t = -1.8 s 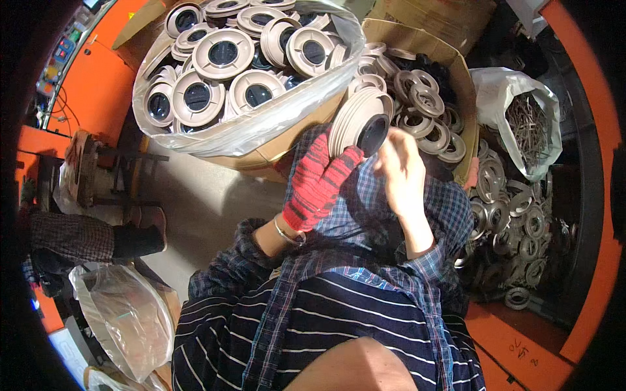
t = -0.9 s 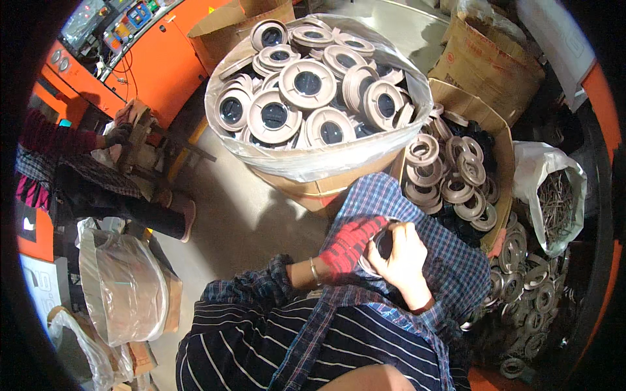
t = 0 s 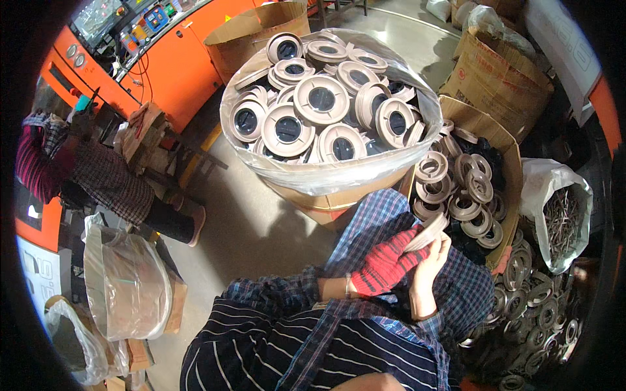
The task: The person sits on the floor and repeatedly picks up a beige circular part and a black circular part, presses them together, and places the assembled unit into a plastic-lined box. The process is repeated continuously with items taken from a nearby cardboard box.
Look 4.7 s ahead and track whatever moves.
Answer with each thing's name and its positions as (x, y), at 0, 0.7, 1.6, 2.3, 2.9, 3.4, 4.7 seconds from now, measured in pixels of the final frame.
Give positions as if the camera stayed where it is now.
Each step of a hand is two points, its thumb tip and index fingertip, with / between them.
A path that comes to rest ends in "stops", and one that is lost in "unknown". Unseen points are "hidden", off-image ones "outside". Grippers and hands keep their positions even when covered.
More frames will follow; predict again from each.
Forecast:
beige plastic ring: hidden (435, 209) (436, 211) (447, 203) (428, 247) (432, 248) (429, 252)
black round cap: hidden hidden hidden (474, 225) (433, 254) stops
left hand: (417, 259)/(416, 230) (311, 67)/(289, 30) (433, 223)/(439, 206) (435, 184)/(442, 194) (413, 252)/(424, 239) (421, 259)/(429, 240) (409, 260)/(425, 244)
right hand: (436, 234)/(433, 230) (425, 249)/(424, 253) (447, 234)/(456, 229) (478, 221)/(479, 216) (440, 253)/(446, 237) (427, 258)/(445, 244) (417, 264)/(441, 242)

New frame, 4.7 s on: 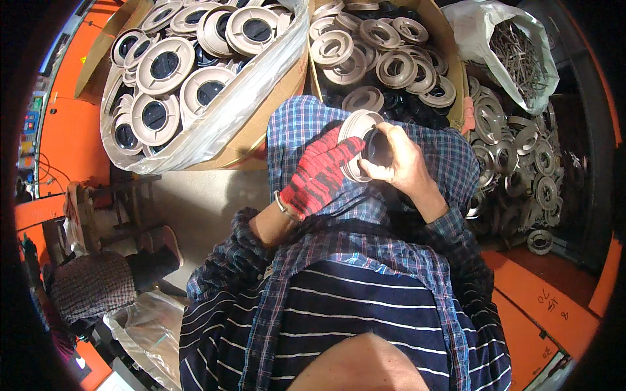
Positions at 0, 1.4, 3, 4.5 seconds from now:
beige plastic ring: (362, 146) (366, 144) (108, 77) (108, 77)
beige plastic ring: (363, 102) (363, 102) (360, 144) (360, 143)
left hand: (351, 162)/(359, 137) (359, 188)/(360, 147) (351, 139)/(351, 117) (355, 180)/(352, 146)
right hand: (363, 162)/(378, 125) (362, 161)/(372, 133) (365, 171)/(372, 153) (356, 163)/(379, 137)

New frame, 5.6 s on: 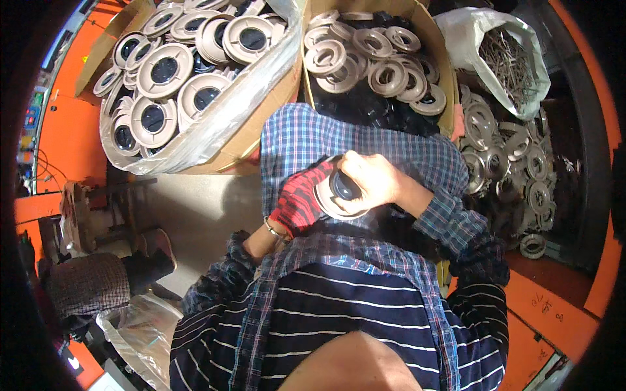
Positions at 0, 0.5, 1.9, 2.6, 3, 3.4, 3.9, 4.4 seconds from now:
beige plastic ring: (342, 189) (359, 153) hidden hidden hidden hidden hidden hidden
black round cap: (345, 184) (361, 150) hidden hidden hidden hidden hidden hidden
beige plastic ring: hidden hidden (365, 112) (382, 143) (359, 146) (354, 176) (359, 139) hidden
black round cap: hidden hidden (381, 123) (373, 142) (369, 152) (360, 175) (360, 133) hidden
left hand: (330, 193)/(332, 163) (343, 184)/(358, 161) (368, 134)/(363, 99) (381, 179)/(385, 136) (346, 153)/(358, 129) (346, 176)/(348, 151) (357, 173)/(367, 148) (214, 40)/(189, 3)
right hand: (340, 196)/(341, 168) (360, 145)/(342, 135) (369, 139)/(384, 97) (396, 132)/(370, 135) (353, 163)/(374, 128) (345, 178)/(357, 155) (370, 128)/(346, 125) (426, 135)/(434, 129)

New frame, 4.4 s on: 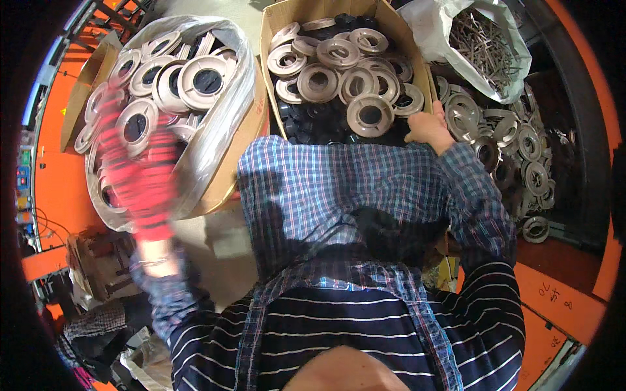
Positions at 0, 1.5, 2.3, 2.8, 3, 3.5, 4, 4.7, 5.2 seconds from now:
beige plastic ring: (370, 115) (349, 153) (329, 193) (103, 121) stops
black round cap: hidden (366, 156) (326, 188) (103, 121) stops
beige plastic ring: (318, 82) (318, 82) (318, 82) (313, 80) (316, 86) (334, 138) (324, 171) (338, 171) (321, 166)
black round cap: hidden hidden hidden hidden hidden (361, 114) (342, 174) (341, 168) (340, 164)
left hand: (157, 111)/(122, 80) (357, 196)/(341, 156) (307, 249)/(327, 225) (328, 109)/(323, 78) (327, 106)/(326, 82) (304, 127)/(311, 112) (326, 190)/(323, 162) (339, 205)/(323, 166) (327, 202)/(316, 165)
right hand: (408, 138)/(416, 130) (359, 161)/(358, 146) (350, 169)/(325, 198) (390, 139)/(390, 137) (394, 138)/(394, 135) (360, 138)/(363, 135) (339, 193)/(341, 147) (338, 178)/(346, 154) (329, 174)/(340, 149)

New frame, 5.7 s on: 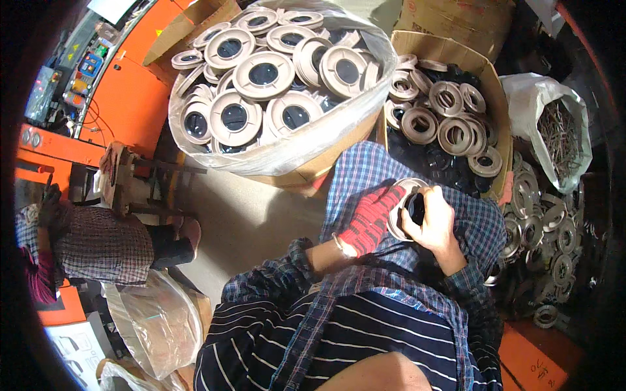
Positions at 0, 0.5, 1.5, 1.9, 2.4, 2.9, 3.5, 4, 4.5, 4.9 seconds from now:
beige plastic ring: (408, 209) (428, 236) (306, 106) stops
black round cap: (418, 208) (433, 234) (308, 107) stops
beige plastic ring: (419, 124) (419, 124) (418, 126) (432, 132) (415, 200) (444, 195) (448, 199) (418, 211) (429, 183) (411, 191)
black round cap: hidden hidden hidden (467, 153) (428, 207) hidden hidden (426, 207) (424, 201) (422, 197)
left hand: (401, 201)/(407, 190) (395, 253)/(423, 246) (422, 141)/(422, 125) (425, 122)/(425, 116) (413, 188)/(425, 178) (438, 228)/(444, 191) (440, 233)/(449, 194) (410, 194)/(418, 191) (424, 206)/(424, 179) (412, 209)/(414, 187)
right hand: (406, 208)/(421, 188) (430, 214)/(412, 212) (429, 170)/(438, 168) (464, 157)/(464, 161) (418, 220)/(435, 187) (452, 203)/(450, 185) (462, 195)/(449, 183) (413, 209)/(431, 192) (432, 189)/(433, 182) (426, 206)/(430, 190)

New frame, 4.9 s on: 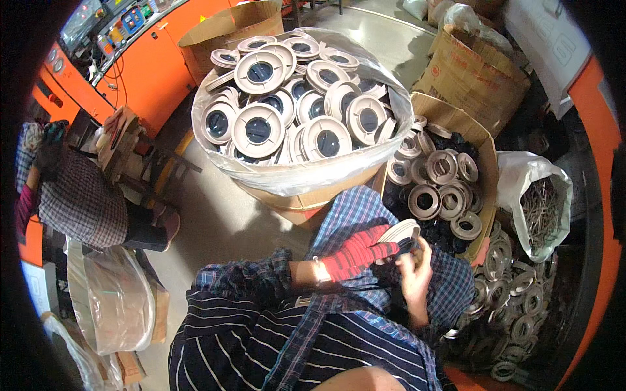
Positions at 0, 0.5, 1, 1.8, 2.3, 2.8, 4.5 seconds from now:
beige plastic ring: (397, 238) (429, 245) hidden hidden hidden hidden hidden
black round cap: (405, 245) (432, 242) hidden hidden hidden hidden hidden
clear plastic liner bag: (301, 111) (301, 111) (301, 111) (305, 122) (299, 118) (290, 102) (304, 118)
left hand: (396, 254)/(400, 235) (398, 265)/(428, 249) (322, 51)/(323, 27) (200, 134)/(195, 137) (190, 93)/(190, 95) (143, 89)/(141, 96) (396, 219)/(406, 208)
right hand: (406, 254)/(412, 241) (433, 258)/(401, 256) (406, 255)/(396, 258) (415, 89)/(402, 98) (378, 49)/(378, 56) (445, 80)/(441, 83) (424, 208)/(423, 202)

